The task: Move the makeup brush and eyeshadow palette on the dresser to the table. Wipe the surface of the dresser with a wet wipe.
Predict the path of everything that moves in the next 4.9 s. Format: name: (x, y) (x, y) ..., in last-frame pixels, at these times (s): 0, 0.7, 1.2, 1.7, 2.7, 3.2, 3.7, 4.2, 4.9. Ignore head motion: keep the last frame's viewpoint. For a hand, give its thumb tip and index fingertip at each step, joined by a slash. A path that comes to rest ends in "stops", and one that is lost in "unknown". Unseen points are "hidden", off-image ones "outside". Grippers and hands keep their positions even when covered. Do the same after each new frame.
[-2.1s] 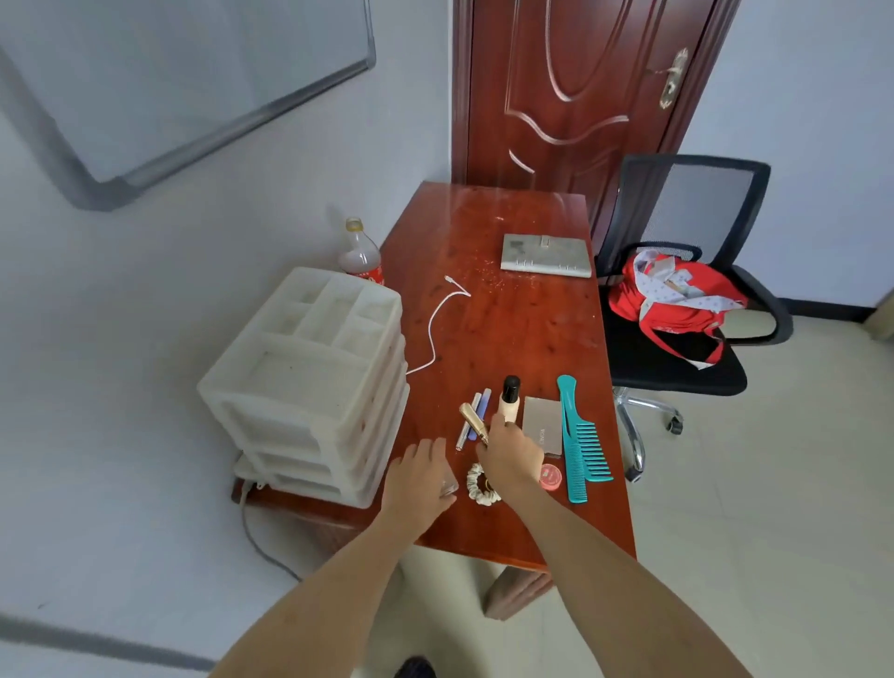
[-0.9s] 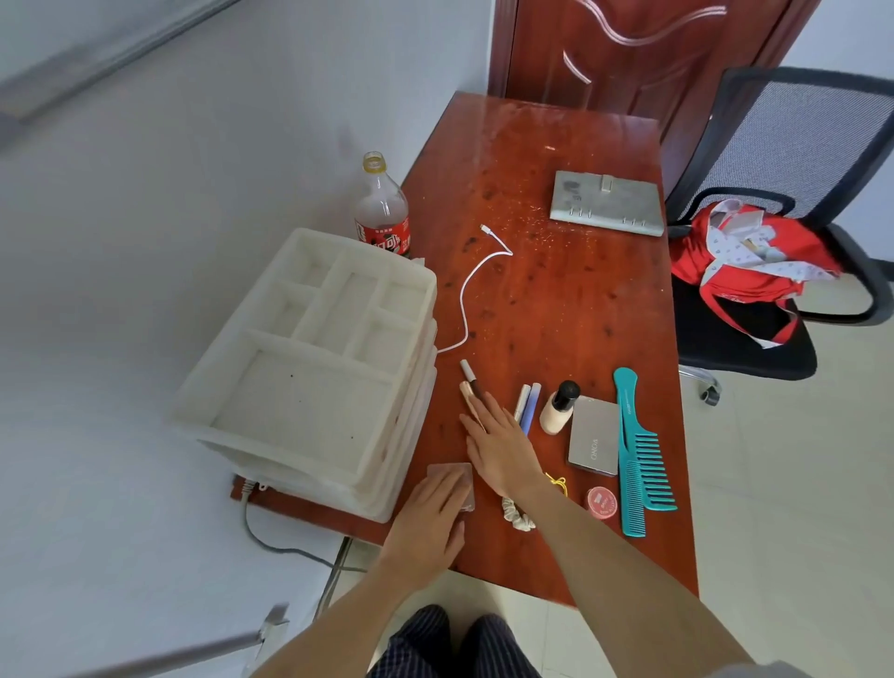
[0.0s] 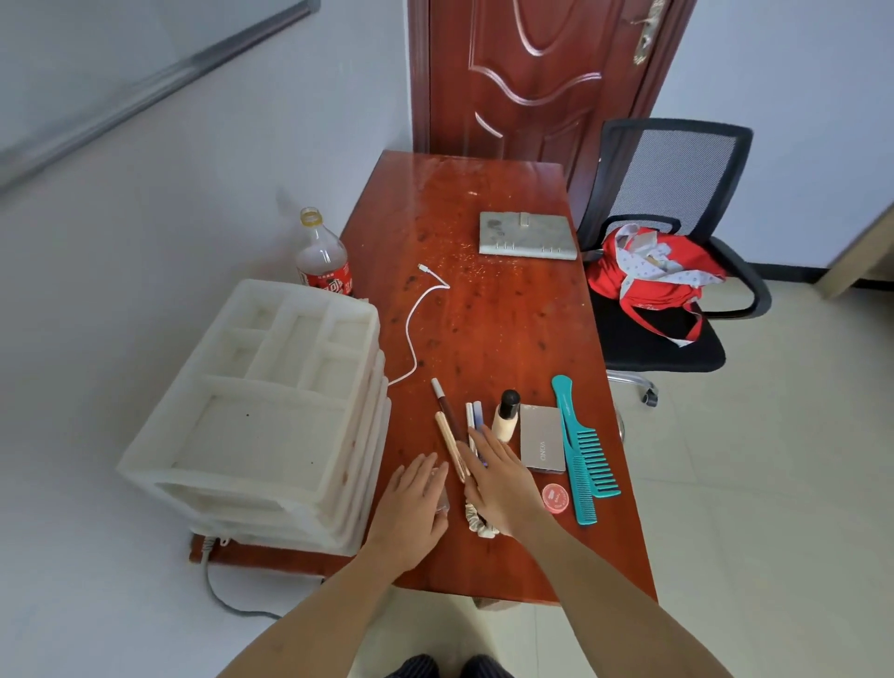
left hand: (445, 504)/(446, 457) (448, 492)/(425, 440) unknown
right hand: (464, 487)/(462, 452) (468, 437)/(450, 401) outside unknown

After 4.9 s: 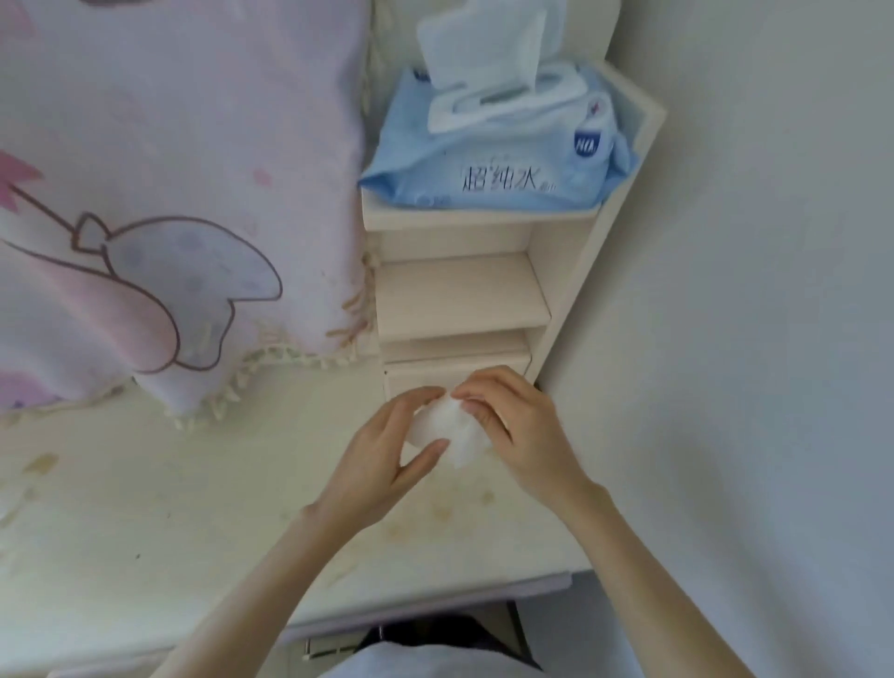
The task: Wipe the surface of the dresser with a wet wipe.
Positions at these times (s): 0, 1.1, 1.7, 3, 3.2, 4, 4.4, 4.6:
white wet wipe: (450, 429) (465, 458) (486, 458) (480, 447) (439, 514) (336, 570) (360, 462) (309, 472)
left hand: (449, 435)/(439, 391) (444, 429)/(447, 435) (437, 471)/(454, 470) (400, 602)/(416, 574) (402, 611)/(417, 572) (284, 611)/(251, 610) (275, 630)/(254, 612) (274, 634)/(255, 619)
right hand: (468, 396)/(456, 394) (480, 443)/(482, 444) (521, 473)/(518, 479) (470, 457)/(459, 432) (431, 530)/(416, 504) (347, 610)/(317, 599) (344, 486)/(328, 475) (283, 495)/(270, 476)

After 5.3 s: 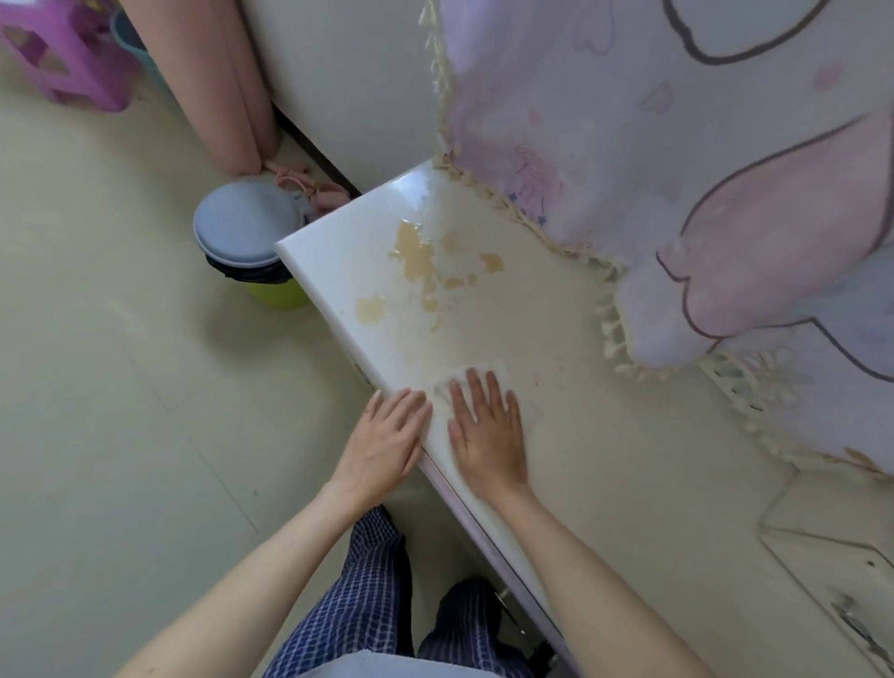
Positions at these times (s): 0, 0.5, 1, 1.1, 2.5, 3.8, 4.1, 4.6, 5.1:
white wet wipe: (478, 401) (451, 348) (369, 302) (405, 312) (390, 245) (499, 302) (348, 275) (347, 278) (439, 241)
left hand: (418, 438)/(422, 412) (381, 429)/(393, 389) (317, 280)/(314, 262) (331, 265)/(332, 247) (318, 255)/(326, 236) (309, 257)/(315, 239) (304, 258)/(316, 233) (296, 247)/(316, 228) (277, 248)/(307, 235)
right hand: (455, 421)/(458, 386) (431, 354)/(430, 333) (341, 321)/(339, 298) (379, 324)/(380, 298) (361, 238)/(373, 226) (462, 294)/(479, 278) (308, 274)/(326, 250) (324, 285)/(331, 259) (415, 229)/(445, 215)

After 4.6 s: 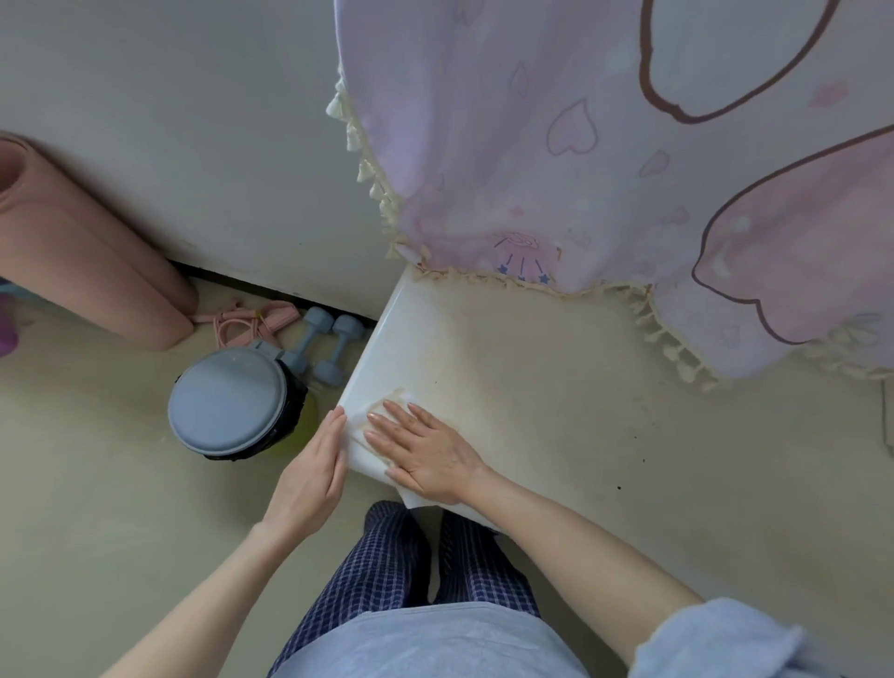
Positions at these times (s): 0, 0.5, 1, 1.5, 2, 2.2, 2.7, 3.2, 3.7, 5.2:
white wet wipe: (401, 439) (460, 349) (497, 444) (346, 442) (169, 491) (152, 478) (68, 458) (68, 415) (71, 461) (154, 465)
round blue-grey trash can lid: (228, 401) (228, 401) (228, 401) (228, 401) (228, 401) (228, 401) (228, 401) (228, 401) (228, 401) (183, 394)
left hand: (346, 448)/(345, 410) (325, 458)/(338, 421) (314, 463)/(335, 423) (285, 478)/(296, 428) (49, 560)/(55, 506) outside outside outside (21, 411)/(56, 399) (152, 400)/(169, 387)
right hand: (388, 463)/(372, 428) (431, 350)/(449, 320) (460, 449)/(485, 415) (352, 484)/(339, 436) (178, 476)/(179, 468) (150, 460)/(164, 459) (69, 441)/(82, 440) (73, 410)/(94, 402) (75, 465)/(90, 450) (145, 464)/(173, 457)

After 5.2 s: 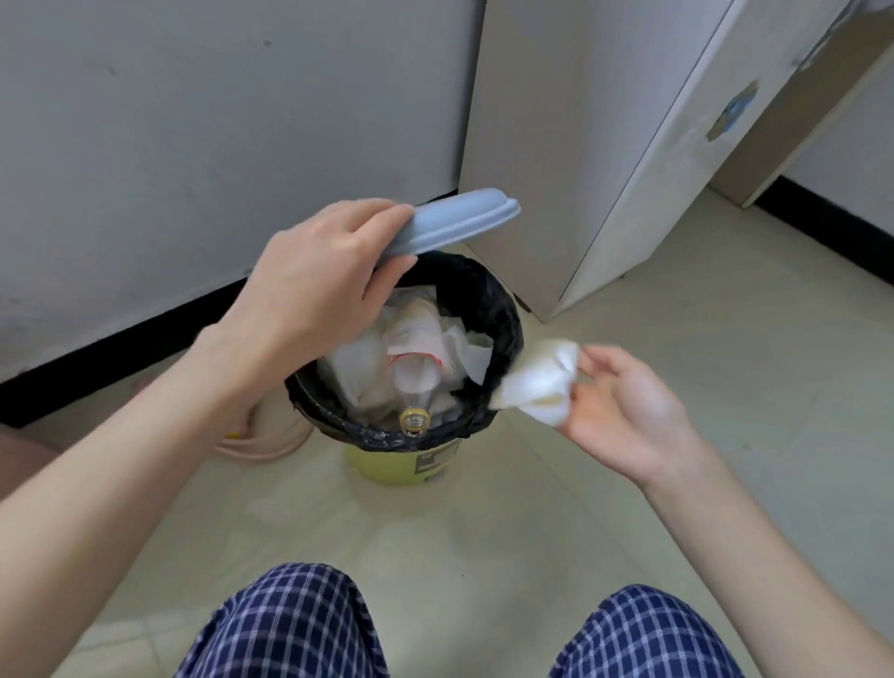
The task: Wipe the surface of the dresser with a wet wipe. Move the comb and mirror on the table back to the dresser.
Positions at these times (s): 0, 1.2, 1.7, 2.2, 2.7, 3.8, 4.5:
round blue-grey trash can lid: (426, 228) (405, 323) (409, 331) stops
left hand: (410, 252)/(407, 210) (491, 388)/(498, 336) unknown
right hand: (563, 342)/(534, 349) (652, 349)/(637, 312) unknown

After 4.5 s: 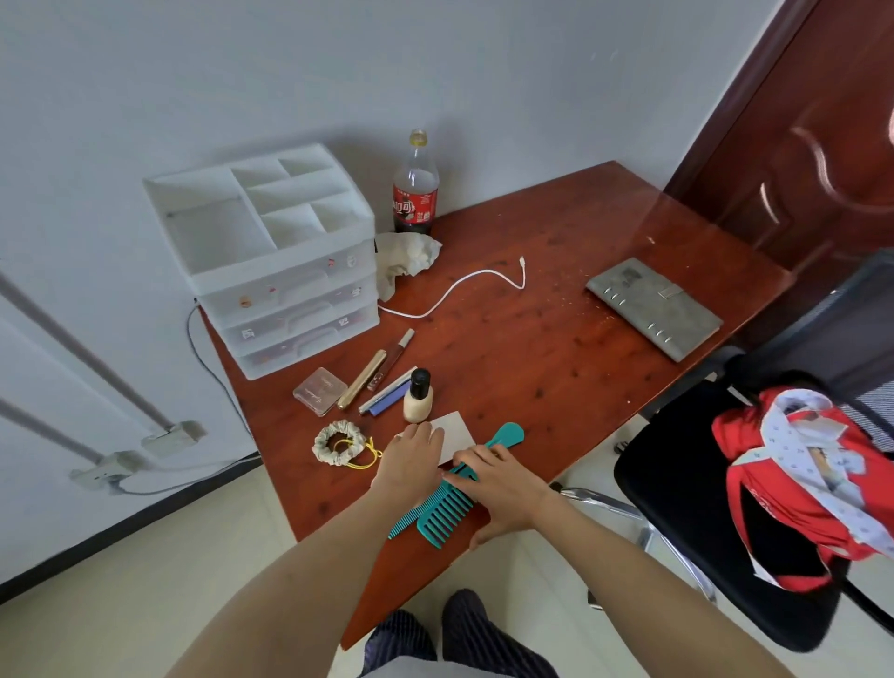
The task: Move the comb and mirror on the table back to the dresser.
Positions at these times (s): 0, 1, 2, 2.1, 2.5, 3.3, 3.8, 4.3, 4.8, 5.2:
pair of teal combs: (454, 489) (477, 518) (362, 441) (291, 465) outside hidden hidden hidden hidden hidden
grey rectangular compact mirror: (446, 438) (445, 439) (222, 488) (123, 558) outside hidden hidden hidden hidden hidden
left hand: (441, 462)/(439, 432) (443, 455)/(447, 424) (253, 520)/(185, 496) (175, 569)/(78, 575) outside unknown
right hand: (467, 540)/(443, 465) (489, 533)/(472, 515) (384, 474)/(340, 428) (294, 483)/(252, 451) outside unknown

